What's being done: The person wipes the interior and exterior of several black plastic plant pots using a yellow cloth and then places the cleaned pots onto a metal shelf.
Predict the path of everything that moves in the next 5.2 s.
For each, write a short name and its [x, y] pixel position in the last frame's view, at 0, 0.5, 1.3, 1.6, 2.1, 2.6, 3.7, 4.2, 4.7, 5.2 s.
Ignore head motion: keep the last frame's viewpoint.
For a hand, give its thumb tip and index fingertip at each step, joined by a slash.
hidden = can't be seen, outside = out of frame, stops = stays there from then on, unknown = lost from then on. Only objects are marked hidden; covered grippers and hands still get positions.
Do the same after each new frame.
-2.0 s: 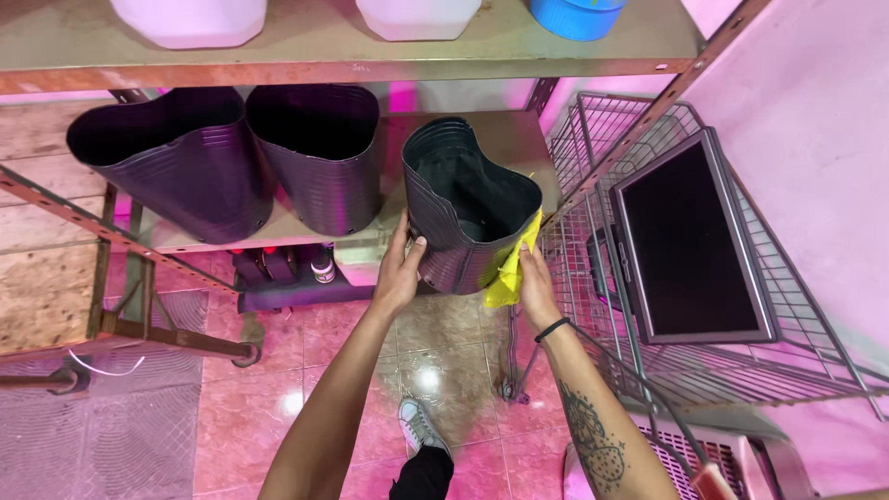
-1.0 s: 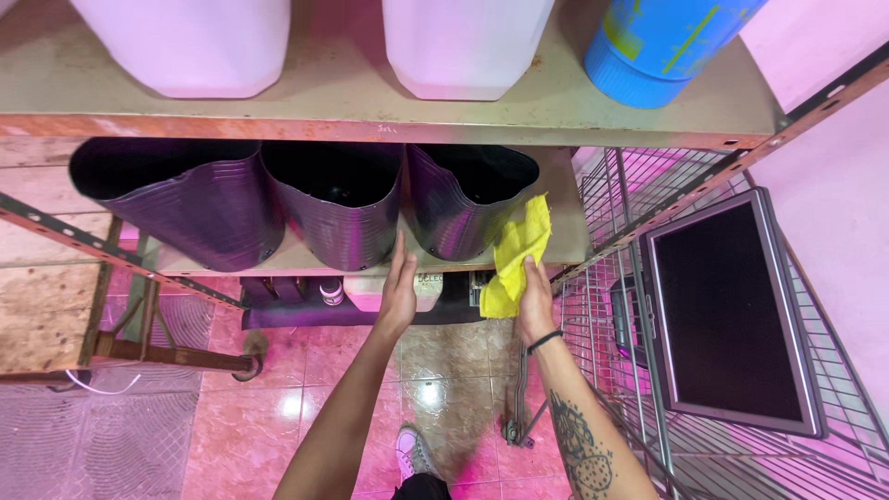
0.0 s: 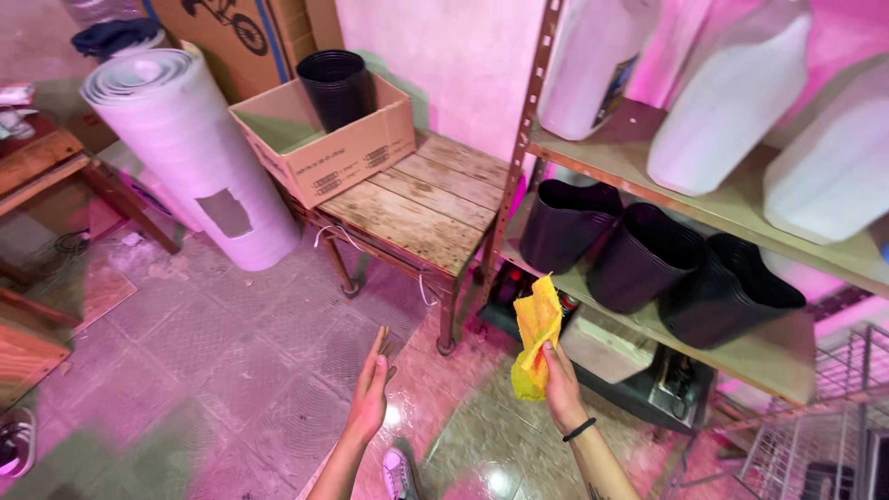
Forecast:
black plastic plant pot: [336, 90] [336, 90] [336, 90] [336, 90] [343, 92] [336, 42] [424, 208] [417, 201] [401, 215] [388, 197]
yellow cloth: [535, 336] [432, 212] [407, 91] [385, 90] [373, 95] [381, 60] [443, 212] [442, 207] [435, 205] [419, 205]
left hand: [382, 357]/[382, 329] [265, 253]/[271, 236] [277, 113]/[280, 111] [296, 97]/[298, 103] [308, 104]/[318, 124] [320, 90]/[303, 74] [398, 213]/[396, 217] [428, 238]/[425, 203] [406, 259]/[393, 221] [382, 236]/[375, 214]
right hand: [548, 343]/[542, 326] [437, 212]/[436, 205] [407, 84]/[413, 84] [380, 78]/[387, 84] [367, 73]/[372, 88] [375, 54]/[378, 51] [431, 229]/[447, 205] [426, 224]/[423, 214] [418, 220]/[417, 206] [417, 201]/[429, 199]

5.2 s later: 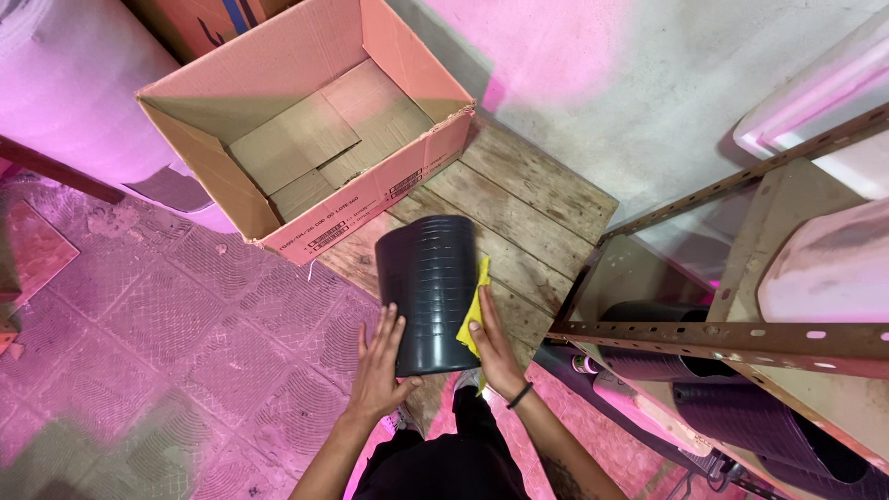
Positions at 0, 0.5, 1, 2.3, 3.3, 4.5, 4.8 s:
black plastic plant pot: [429, 294] [492, 290] [480, 285] [497, 286] [470, 280] [495, 282] [491, 280]
yellow cloth: [475, 308] [527, 313] [515, 280] [535, 308] [501, 299] [528, 295] [508, 325]
left hand: [423, 379]/[406, 313] [476, 367]/[463, 308] [491, 369]/[476, 299] [464, 359]/[450, 307] [476, 363]/[464, 299] [494, 360]/[487, 309] [499, 371]/[488, 302]
right hand: [477, 320]/[486, 284] [508, 338]/[524, 300] [497, 307]/[495, 276] [506, 339]/[522, 298] [480, 326]/[472, 292] [505, 325]/[514, 287] [485, 369]/[480, 330]

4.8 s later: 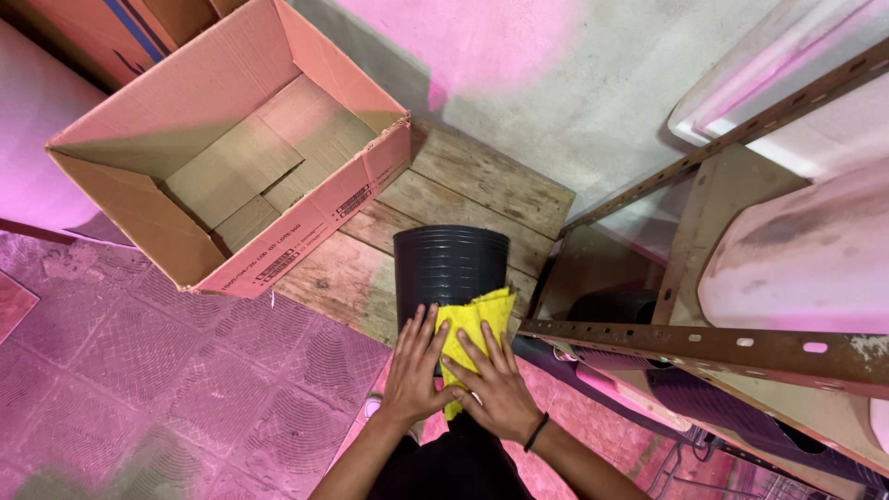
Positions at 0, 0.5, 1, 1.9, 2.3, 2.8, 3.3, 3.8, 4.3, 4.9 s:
black plastic plant pot: [450, 294] [422, 296] [399, 299] [386, 330] [460, 337] outside outside outside outside outside
yellow cloth: [472, 337] [451, 320] [442, 291] [461, 339] [506, 387] outside outside outside outside outside
left hand: [462, 389]/[448, 319] [424, 381]/[404, 315] [380, 372]/[364, 320] [338, 386]/[335, 344] [384, 390]/[378, 342] outside/[581, 499] outside outside/[813, 488] [841, 463]/[833, 425] [824, 485]/[814, 447]
right hand: [454, 385]/[444, 347] [433, 358]/[419, 326] [419, 326]/[410, 294] [459, 328]/[460, 299] [527, 355]/[530, 322] outside outside outside outside outside

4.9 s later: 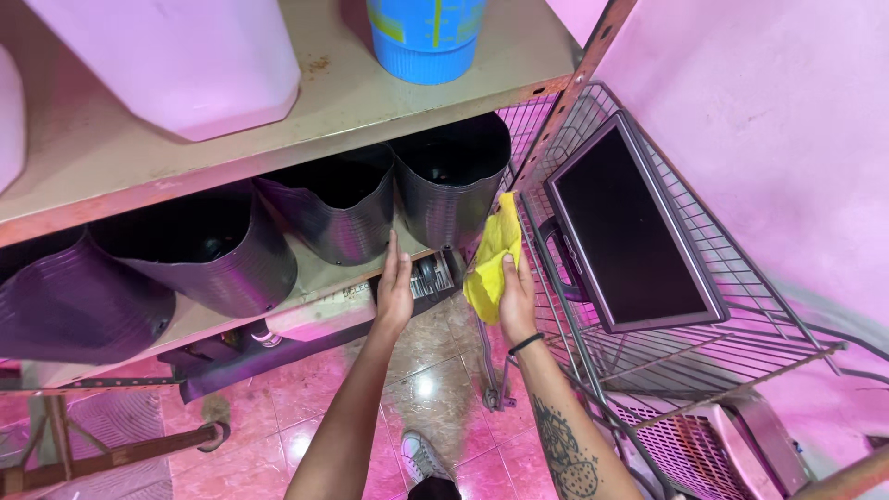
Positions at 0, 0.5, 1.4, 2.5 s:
yellow cloth: [493, 258] [452, 385] [97, 483] outside
left hand: [403, 251]/[391, 226] outside/[264, 470] outside outside
right hand: [507, 253]/[516, 235] [472, 379]/[464, 353] [82, 480]/[97, 444] outside

